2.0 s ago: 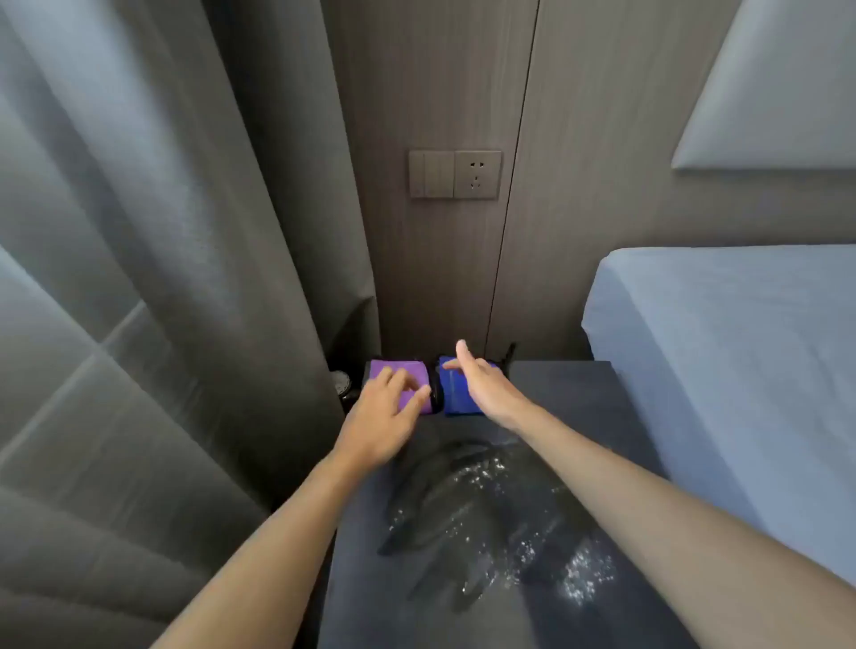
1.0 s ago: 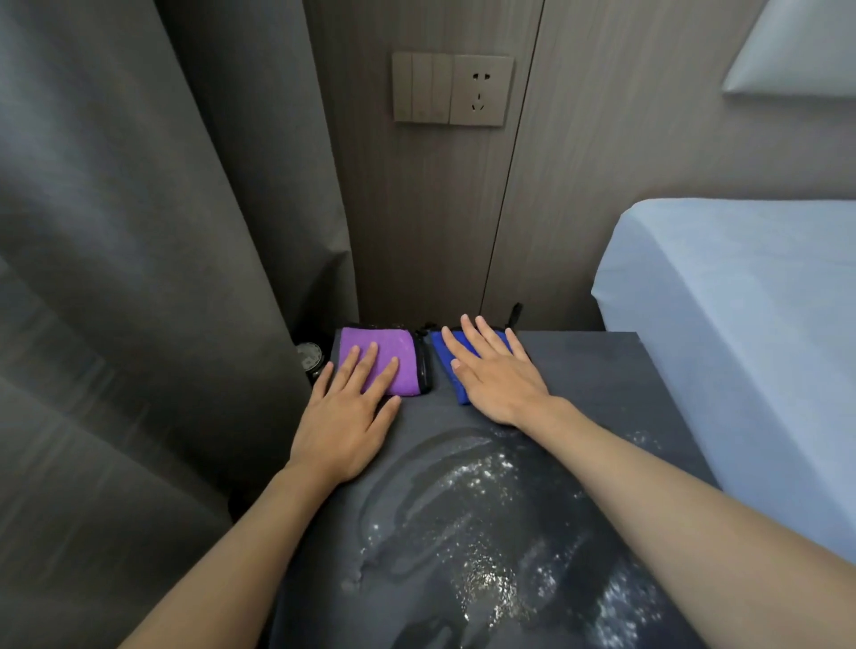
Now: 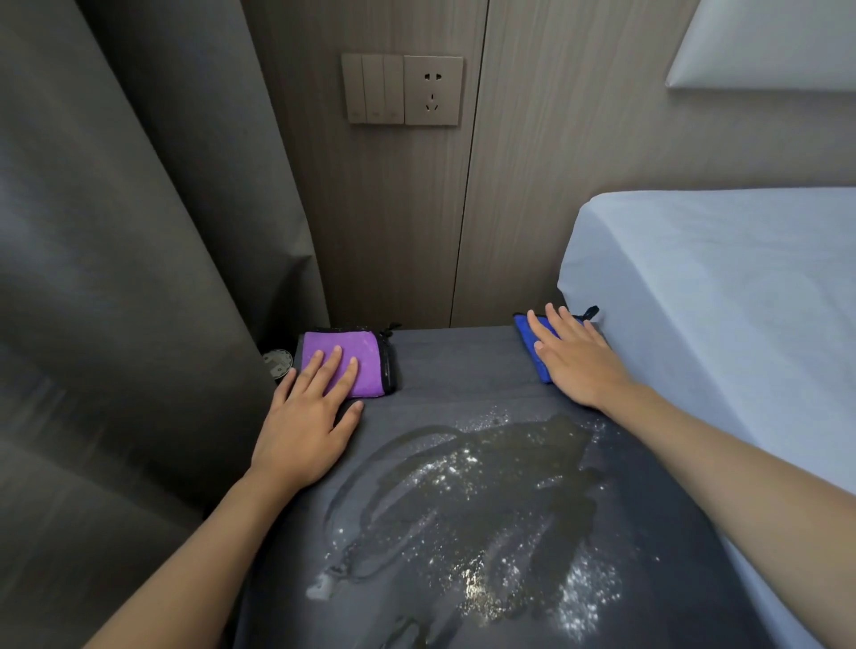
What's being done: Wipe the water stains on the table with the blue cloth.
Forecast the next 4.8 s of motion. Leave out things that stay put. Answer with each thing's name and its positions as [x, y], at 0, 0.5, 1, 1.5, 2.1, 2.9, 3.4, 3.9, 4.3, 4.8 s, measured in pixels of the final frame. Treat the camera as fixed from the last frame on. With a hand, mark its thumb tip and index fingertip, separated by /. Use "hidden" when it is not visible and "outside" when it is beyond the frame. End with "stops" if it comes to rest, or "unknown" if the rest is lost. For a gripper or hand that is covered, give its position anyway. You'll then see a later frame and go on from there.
blue cloth with dark gray back: [555, 348] [579, 352] [577, 385] [501, 409] [423, 433] [394, 447] [359, 462] [331, 487] [377, 494] [443, 487]
left hand: [360, 400]/[354, 353] [350, 390]/[355, 356] [343, 387]/[355, 355] [344, 389]/[345, 349] [336, 390]/[347, 356] [347, 391]/[361, 362] [333, 373]/[364, 362] [296, 412]/[313, 371] [307, 411]/[310, 372] [305, 411]/[311, 372]
right hand: [541, 340]/[533, 308] [562, 347]/[568, 317] [553, 374]/[568, 344] [469, 398]/[493, 363] [387, 424]/[405, 380] [352, 439]/[373, 392] [308, 459]/[315, 409] [308, 508]/[275, 471] [366, 522]/[320, 500] [438, 510]/[391, 489]

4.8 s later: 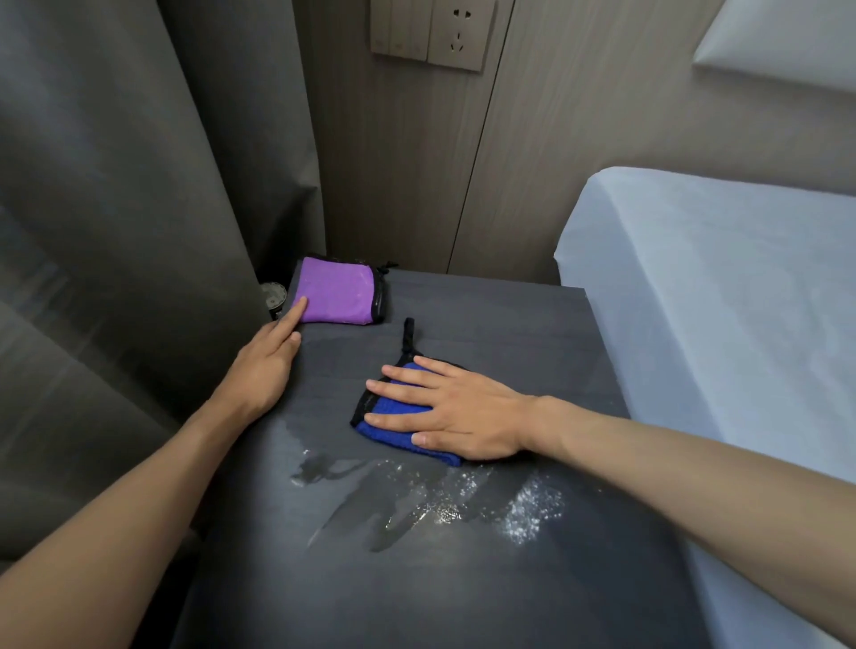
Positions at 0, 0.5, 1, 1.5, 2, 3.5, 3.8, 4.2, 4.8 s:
blue cloth with dark gray back: [419, 411] [521, 396] [572, 386] [591, 413] [553, 462] [274, 492] [283, 533] [352, 560] [510, 541]
left hand: [297, 329]/[306, 294] [296, 330]/[308, 295] [285, 318]/[309, 295] [271, 322]/[285, 296] [256, 340]/[281, 332] [283, 339]/[288, 352] [294, 367]/[282, 327] [288, 368]/[279, 325] [287, 369]/[280, 328]
right hand: [411, 428]/[370, 406] [512, 404]/[477, 375] [557, 383]/[532, 352] [567, 407]/[564, 367] [525, 437]/[554, 403] [228, 515]/[208, 462] [255, 569]/[208, 532] [349, 599]/[290, 584] [503, 568]/[452, 546]

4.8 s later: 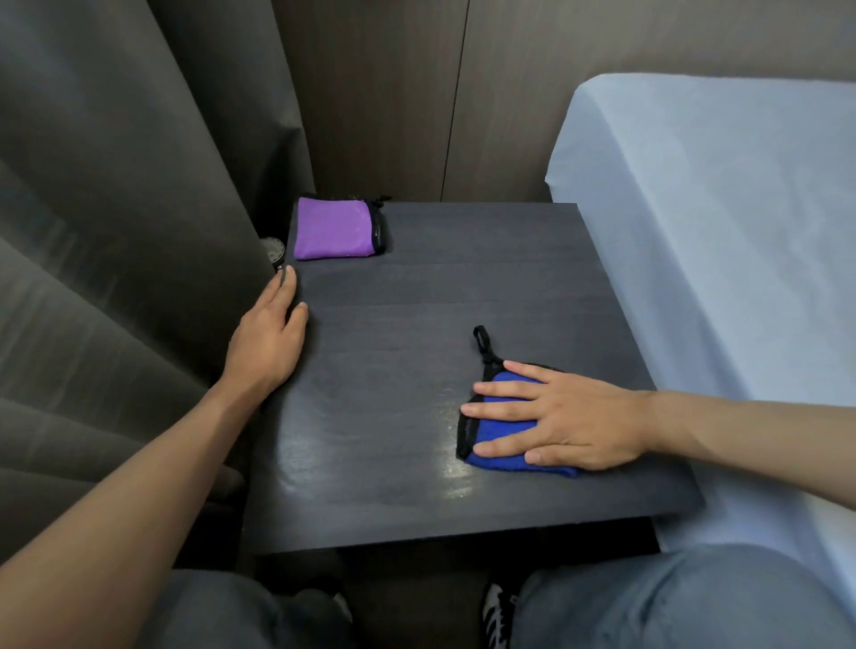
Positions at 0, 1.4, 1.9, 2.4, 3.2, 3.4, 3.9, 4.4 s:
blue cloth with dark gray back: [522, 422] [625, 440] [526, 468] [402, 476] [323, 466] [312, 428] [325, 327] [318, 319]
left hand: [302, 302]/[289, 265] [299, 303]/[287, 268] [300, 303]/[288, 267] [301, 303]/[291, 269] [295, 294]/[292, 269] [287, 296]/[289, 272] [275, 277]/[285, 262] [340, 320]/[303, 274]
right hand: [517, 444]/[471, 432] [599, 426]/[613, 382] [508, 440]/[546, 420] [368, 455]/[416, 433] [288, 455]/[333, 403] [277, 415]/[326, 364] [287, 337]/[312, 274] [297, 222]/[294, 191]

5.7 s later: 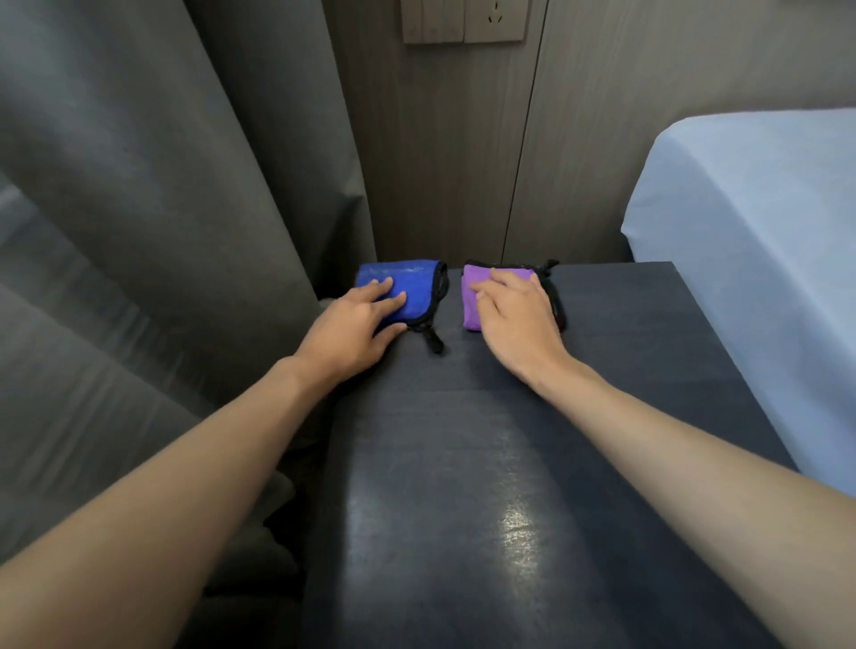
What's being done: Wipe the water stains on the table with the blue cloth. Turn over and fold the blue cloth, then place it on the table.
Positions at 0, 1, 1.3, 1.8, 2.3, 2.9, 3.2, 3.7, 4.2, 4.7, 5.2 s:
blue cloth with dark gray back: [400, 293] [461, 193] [552, 63] outside outside outside [536, 39] [614, 51] [629, 41] [586, 26] outside
purple cloth with black trim: [508, 297] [542, 305] stops
left hand: [400, 331]/[397, 300] [450, 156]/[464, 202] [519, 5]/[535, 79] outside outside outside outside outside outside outside outside
right hand: [487, 293]/[474, 293] [466, 111]/[470, 233] outside/[524, 123] outside/[671, 52] outside/[799, 161] outside outside outside outside outside/[596, 118] outside

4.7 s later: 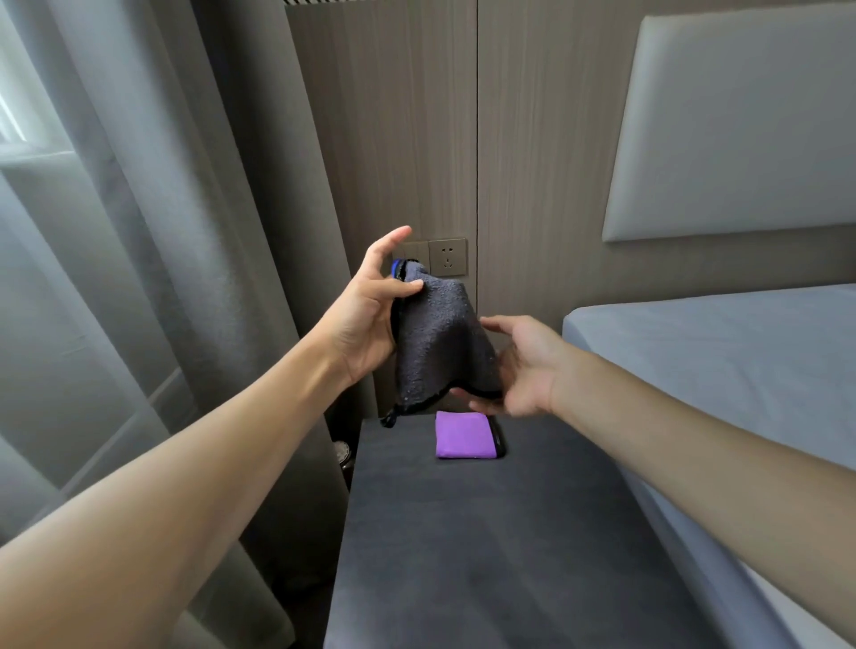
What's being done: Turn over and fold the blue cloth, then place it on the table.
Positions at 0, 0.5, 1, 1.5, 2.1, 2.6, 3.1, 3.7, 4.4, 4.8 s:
blue cloth with dark gray back: [443, 341] [433, 319] [447, 303] [441, 299] [455, 283] [508, 317] [506, 316] [470, 295] [471, 302] [433, 349]
left hand: [428, 294]/[421, 229] [396, 279]/[393, 225] [352, 257]/[368, 255] [373, 260]/[373, 234] [362, 209]/[360, 261] [472, 314]/[475, 321] [475, 259]/[495, 249] [443, 250]/[462, 246] [433, 262]/[428, 274] [400, 292]/[392, 320]
right hand: [477, 325]/[459, 359] [492, 287]/[501, 273] [494, 259]/[500, 244] [513, 267]/[520, 262] [521, 235]/[545, 235] [477, 208]/[490, 203] [493, 225]/[512, 263] [497, 261]/[489, 259] [489, 242]/[527, 269] [450, 332]/[443, 325]

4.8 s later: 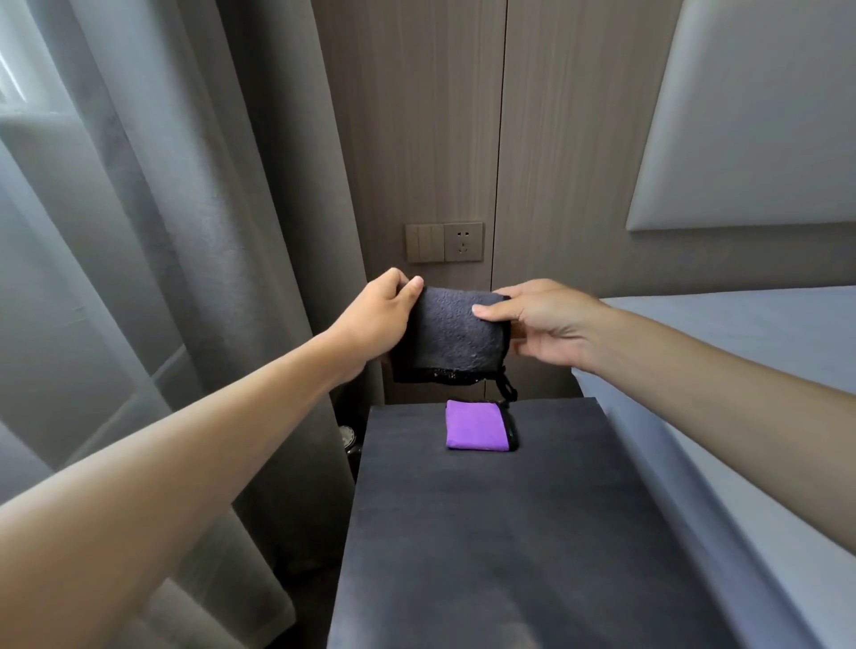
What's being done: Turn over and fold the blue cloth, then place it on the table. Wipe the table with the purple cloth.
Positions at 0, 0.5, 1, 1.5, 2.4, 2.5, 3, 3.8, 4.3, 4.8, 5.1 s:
blue cloth with dark gray back: [452, 335] [408, 393] [399, 426] stops
purple cloth with black trim: [479, 426] [479, 426] [479, 426] [473, 423] [474, 423] [475, 423] [496, 418] [573, 423] [541, 433] [485, 441] [497, 455]
left hand: [420, 272]/[411, 303] [383, 377]/[380, 378] [379, 407]/[373, 399] [422, 433]/[420, 404] [486, 423]/[463, 395] [486, 421]/[460, 395] [490, 413]/[479, 389] [569, 416]/[561, 391] [534, 427]/[537, 401] [482, 437]/[466, 410] [497, 453]/[464, 430]
right hand: [472, 317]/[464, 309] [422, 371]/[422, 373] [409, 413]/[425, 397] [459, 397]/[457, 390] [471, 419]/[476, 392] [471, 419]/[474, 391] [498, 413]/[492, 388] [578, 418]/[581, 392] [539, 430]/[556, 406] [484, 437]/[478, 410] [498, 455]/[477, 430]

